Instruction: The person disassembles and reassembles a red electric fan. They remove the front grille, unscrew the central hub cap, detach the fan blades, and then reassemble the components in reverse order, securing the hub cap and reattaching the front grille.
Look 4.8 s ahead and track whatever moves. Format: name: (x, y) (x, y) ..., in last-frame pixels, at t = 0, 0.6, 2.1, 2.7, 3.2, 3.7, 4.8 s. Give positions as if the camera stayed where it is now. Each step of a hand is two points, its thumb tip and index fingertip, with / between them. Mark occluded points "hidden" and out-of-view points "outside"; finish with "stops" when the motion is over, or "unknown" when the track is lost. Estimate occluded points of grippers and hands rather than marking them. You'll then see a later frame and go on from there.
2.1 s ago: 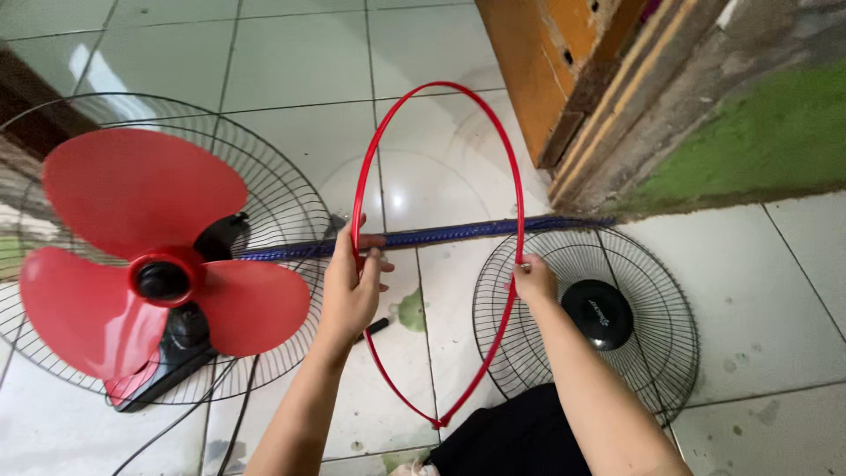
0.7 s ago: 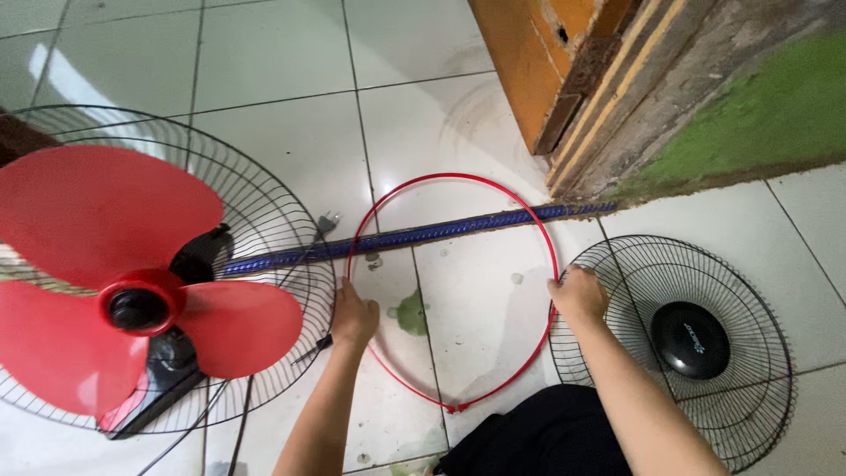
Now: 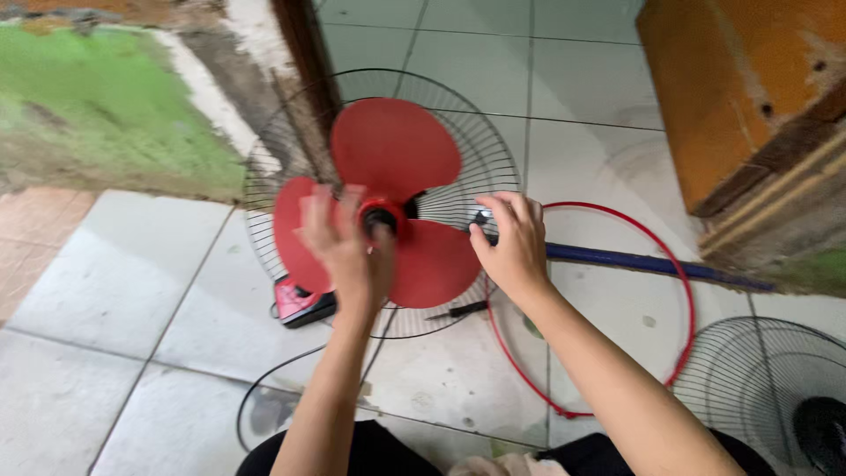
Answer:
black hub cap: (379, 221) (379, 221) (365, 228) (373, 231) (364, 232) (416, 235) (582, 313)
left hand: (381, 232)/(358, 195) (265, 249)/(250, 240) (374, 260)/(347, 216) (376, 261)/(347, 216) (375, 259)/(347, 220) (389, 261)/(368, 226) (572, 320)/(573, 306)
right hand: (474, 229)/(480, 199) (486, 195)/(515, 172) (393, 254)/(381, 224) (399, 253)/(389, 235) (375, 251)/(369, 223) (416, 251)/(428, 228) (582, 325)/(588, 309)

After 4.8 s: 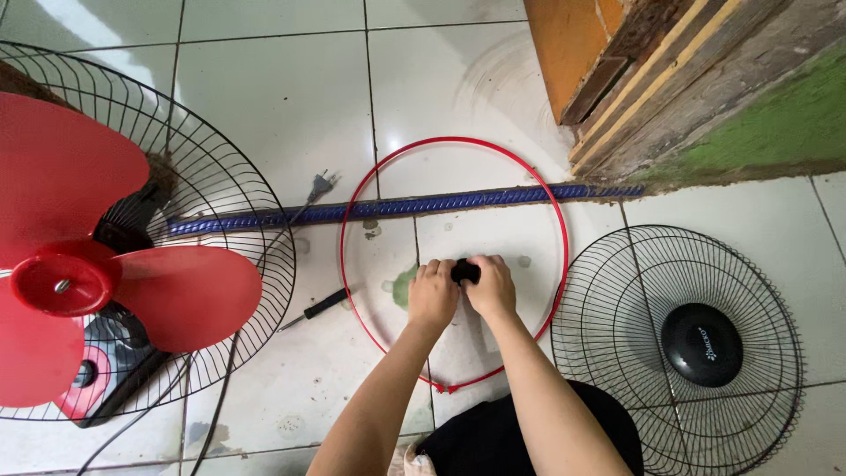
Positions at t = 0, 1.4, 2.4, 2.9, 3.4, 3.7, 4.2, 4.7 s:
black hub cap: (464, 272) (371, 236) (81, 290) (59, 303) (66, 295) (70, 291) (76, 295) (76, 295)
left hand: (453, 286)/(452, 269) (364, 262)/(344, 222) (125, 311)/(22, 288) (121, 308)/(20, 287) (133, 310)/(25, 289) (137, 306)/(30, 289) (140, 316)/(8, 304) (403, 241)/(390, 196)
right hand: (468, 283)/(472, 263) (369, 259)/(373, 220) (94, 315)/(56, 286) (96, 323)/(12, 300) (110, 315)/(22, 295) (115, 310)/(38, 285) (153, 298)/(79, 264) (422, 206)/(415, 178)

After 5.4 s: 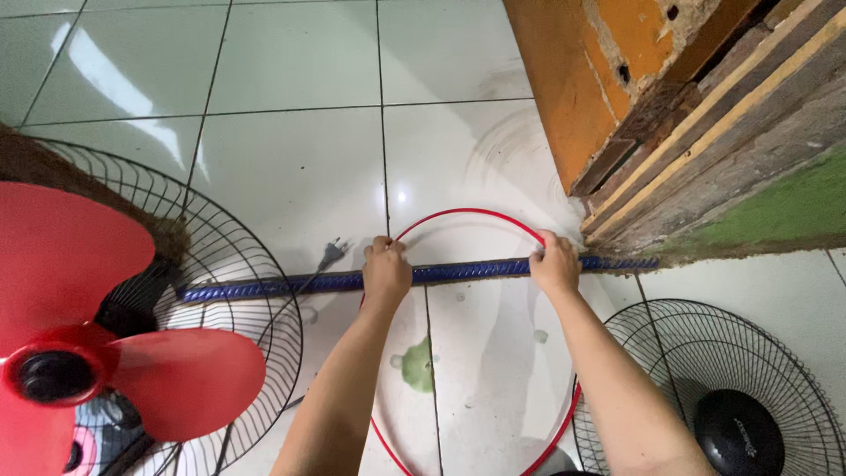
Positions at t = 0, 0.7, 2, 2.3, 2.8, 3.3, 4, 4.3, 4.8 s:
red plastic grille ring: (471, 350) (422, 337) (86, 354) (87, 355) (96, 352) (104, 348) (129, 336) (146, 311) (163, 304)
left hand: (400, 260)/(404, 246) (285, 201)/(284, 179) outside outside outside outside outside outside outside
right hand: (536, 253)/(542, 232) (540, 167)/(541, 154) (73, 129)/(64, 116) (68, 137)/(57, 122) (129, 146)/(134, 132) (221, 182)/(230, 160) (311, 236)/(308, 209) (328, 241)/(325, 219) (340, 261)/(337, 241)

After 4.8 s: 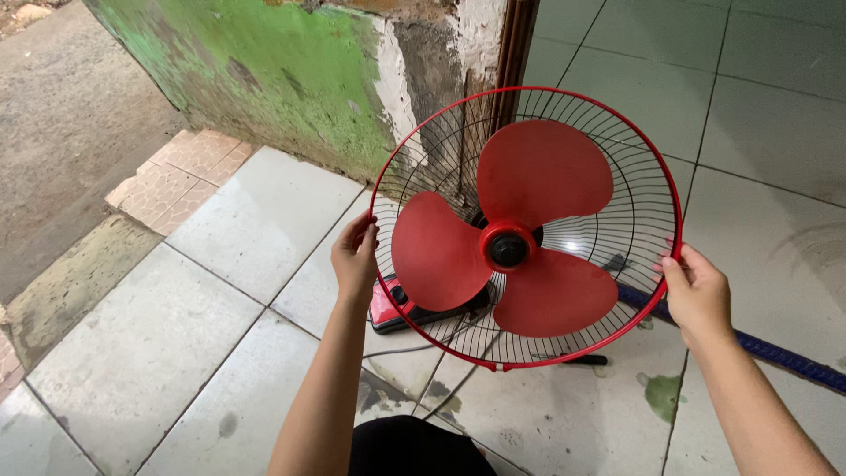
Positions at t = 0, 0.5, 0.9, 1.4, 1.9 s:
red plastic grille ring: (525, 227) (525, 223) (514, 222) (511, 213) (516, 208)
left hand: (373, 228)/(372, 215) (382, 277)/(378, 263) (381, 280)/(378, 269) (388, 289)/(388, 281) (432, 339)/(428, 329)
right hand: (668, 260)/(665, 244) (648, 301)/(652, 290) (644, 310)/(643, 298) (617, 324)/(618, 313) (574, 347)/(578, 338)

